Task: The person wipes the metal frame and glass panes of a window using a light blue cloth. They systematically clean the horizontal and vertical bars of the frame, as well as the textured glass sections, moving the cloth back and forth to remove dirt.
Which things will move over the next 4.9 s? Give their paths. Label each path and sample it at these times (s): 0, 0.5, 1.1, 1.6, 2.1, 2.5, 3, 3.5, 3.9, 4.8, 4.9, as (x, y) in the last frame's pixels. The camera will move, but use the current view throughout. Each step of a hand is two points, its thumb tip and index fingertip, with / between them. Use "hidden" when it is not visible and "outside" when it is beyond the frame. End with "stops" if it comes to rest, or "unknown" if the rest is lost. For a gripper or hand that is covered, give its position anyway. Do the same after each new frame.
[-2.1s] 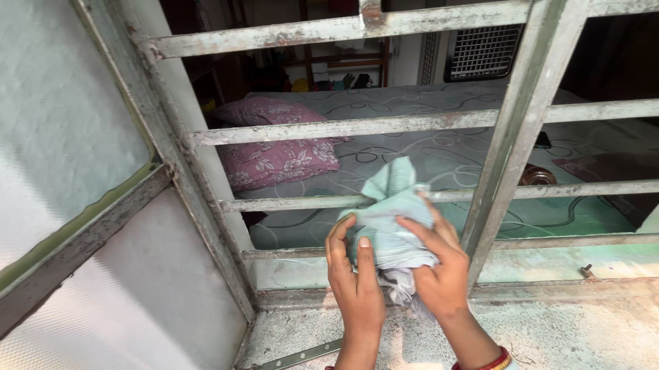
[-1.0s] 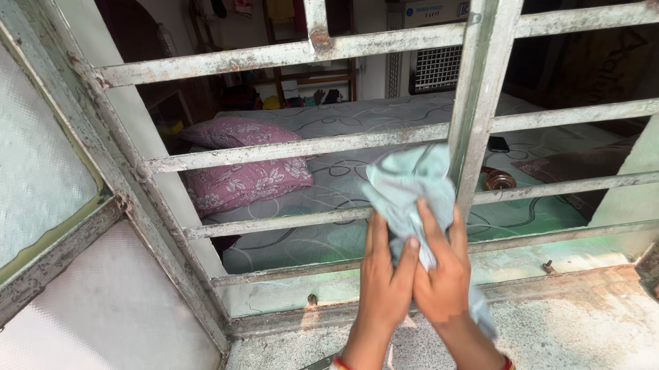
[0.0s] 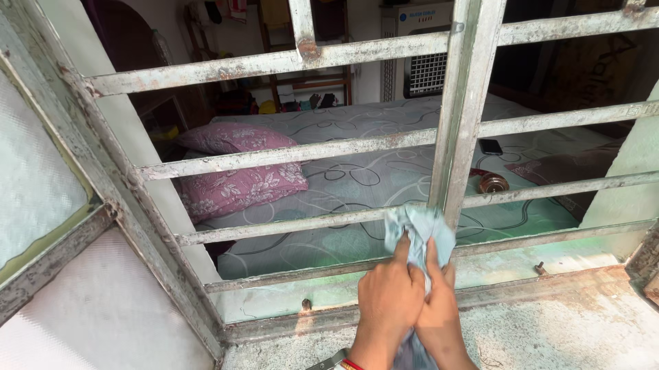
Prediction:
light blue cloth: (419, 234) (421, 263) (384, 246) (352, 240) (340, 237) (367, 214) (362, 215) (361, 221) (349, 222) (254, 238) (291, 226)
left hand: (412, 269)/(402, 239) (419, 294)/(407, 264) (395, 277)/(373, 250) (366, 271)/(346, 245) (347, 272)/(327, 252) (376, 271)/(361, 233) (400, 253)/(377, 214) (373, 253)/(366, 208) (360, 256)/(346, 214) (278, 253)/(250, 226) (317, 259)/(289, 222)
right hand: (405, 285)/(431, 242) (415, 307)/(433, 265) (403, 295)/(396, 252) (380, 286)/(369, 246) (362, 283)/(351, 241) (366, 262)/(366, 225) (380, 271)/(399, 225) (401, 249)/(394, 201) (391, 252)/(385, 211) stops

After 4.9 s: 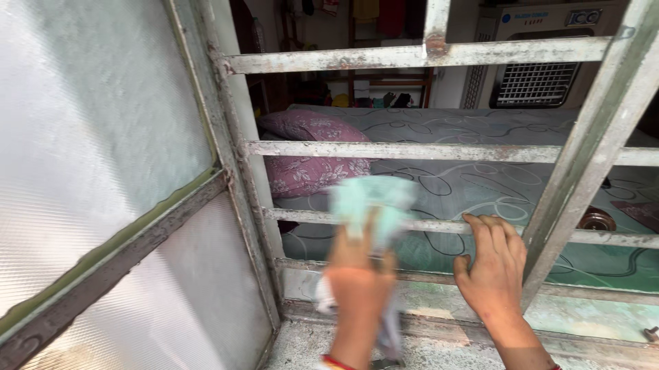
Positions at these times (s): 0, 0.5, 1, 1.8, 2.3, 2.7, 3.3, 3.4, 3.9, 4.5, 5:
light blue cloth: (371, 211) (335, 210) (316, 214) (324, 216) (342, 213) (288, 236) (276, 231) (277, 194) (274, 195) (275, 212) (286, 253)
left hand: (390, 249)/(372, 207) (350, 239)/(333, 203) (331, 239)/(312, 204) (340, 236)/(310, 206) (335, 235)/(326, 208) (294, 275)/(281, 250) (282, 281)/(288, 258) (279, 281)/(290, 259) (272, 277)/(275, 263) (272, 277)/(278, 268) (269, 285)/(277, 277)
right hand: (465, 258)/(468, 215) (466, 258)/(469, 215) (466, 259)/(468, 216) (392, 288)/(400, 243) (345, 245)/(363, 190) (301, 273)/(296, 229) (290, 257)/(270, 213) (285, 222)/(289, 174) (288, 214)/(272, 167) (290, 230)/(269, 183) (293, 280)/(277, 232)

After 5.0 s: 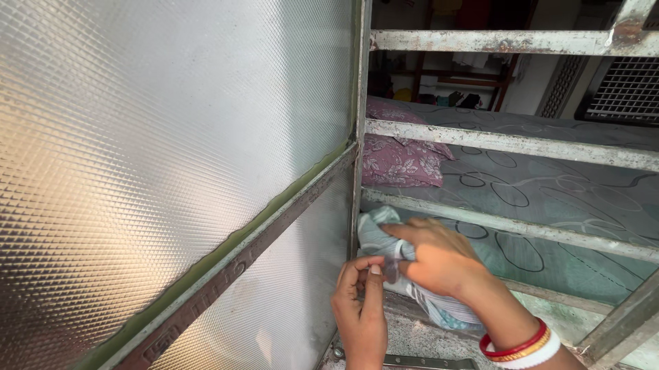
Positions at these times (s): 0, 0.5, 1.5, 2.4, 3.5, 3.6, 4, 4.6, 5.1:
light blue cloth: (387, 241) (399, 244) (415, 246) (519, 245) (563, 253) (501, 260) (601, 261) (599, 260) (641, 263)
left hand: (376, 268)/(382, 262) (371, 269)/(377, 263) (392, 274)/(397, 269) (446, 287)/(438, 266) (547, 274)/(523, 244) (501, 283)/(484, 258) (577, 281)/(551, 251) (562, 270)/(563, 228) (534, 276)/(556, 225)
right hand: (393, 267)/(380, 218) (405, 266)/(411, 223) (425, 265)/(435, 220) (506, 263)/(551, 232) (545, 281)/(574, 251) (510, 290)/(518, 244) (579, 297)/(624, 258) (573, 289)/(609, 252) (607, 291)/outside

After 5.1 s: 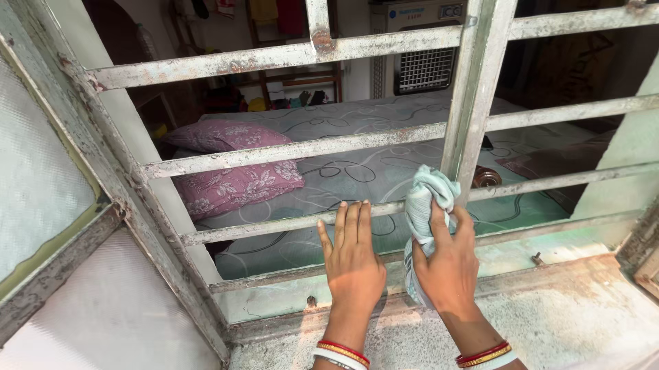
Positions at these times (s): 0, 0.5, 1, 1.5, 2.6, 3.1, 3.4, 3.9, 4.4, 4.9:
light blue cloth: (427, 211) (427, 216) (421, 240) (421, 266) (400, 293) (426, 236) (417, 280) (418, 289) (362, 303) (342, 294)
left hand: (364, 252)/(363, 202) (365, 258)/(362, 204) (365, 257)/(363, 204) (366, 256)/(362, 204) (369, 254)/(362, 203) (369, 251)/(361, 204) (385, 245)/(366, 210) (416, 313)/(393, 286) (367, 321)/(349, 303) (355, 325)/(336, 306)
right hand: (416, 242)/(435, 198) (418, 248)/(438, 202) (418, 273)/(431, 228) (415, 292)/(426, 248) (394, 310)/(403, 272) (420, 262)/(440, 230) (411, 302)/(426, 268) (415, 305)/(423, 286) (372, 318)/(369, 278) (351, 309)/(350, 268)

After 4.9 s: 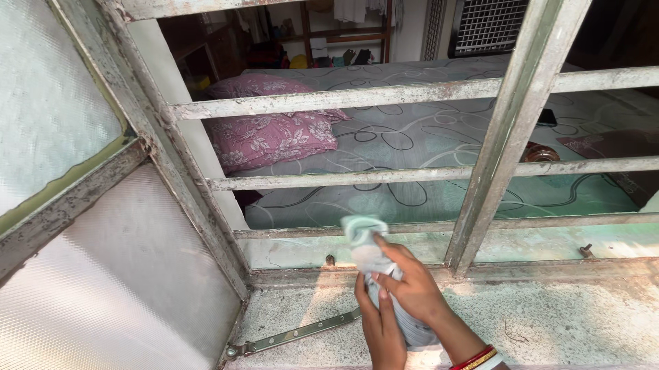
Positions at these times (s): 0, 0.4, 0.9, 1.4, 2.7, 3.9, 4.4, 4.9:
light blue cloth: (373, 257) (432, 245) (431, 244) (395, 241) (268, 248) (331, 265) (320, 263) (338, 258)
left hand: (383, 288)/(366, 268) (400, 279)/(388, 253) (384, 286)/(371, 263) (382, 290)/(362, 266) (300, 289)/(280, 282) (333, 295)/(320, 279) (319, 295)/(305, 278) (329, 306)/(312, 284)
right hand: (380, 273)/(384, 234) (423, 253)/(447, 221) (420, 250)/(449, 222) (382, 250)/(408, 222) (272, 268)/(270, 225) (297, 284)/(273, 272) (286, 279)/(266, 256) (296, 274)/(275, 267)

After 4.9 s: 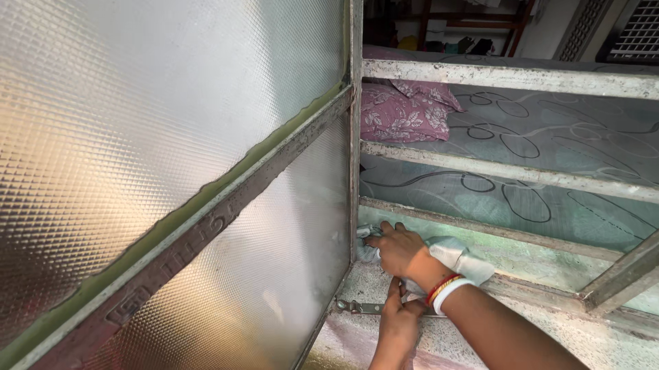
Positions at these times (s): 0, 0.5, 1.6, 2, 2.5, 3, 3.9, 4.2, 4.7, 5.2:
light blue cloth: (438, 254) (430, 261) (401, 269) (429, 241) (406, 231) (442, 232) (509, 255) (583, 290) (603, 285) (601, 294)
left hand: (421, 299)/(401, 272) (403, 300)/(406, 291) (374, 279)/(368, 252) (380, 279)/(376, 248) (381, 278)/(382, 256) (405, 286)/(408, 267) (514, 260)/(485, 224) (593, 301)/(583, 263) (593, 289)/(596, 257) (590, 304)/(590, 271)
right hand: (390, 259)/(368, 246) (390, 274)/(365, 265) (404, 273)/(377, 246) (384, 248)/(370, 221) (407, 242)/(388, 207) (456, 250)/(443, 212) (510, 271)/(524, 241) (570, 308)/(579, 290) (581, 302)/(616, 272) (580, 321)/(614, 284)

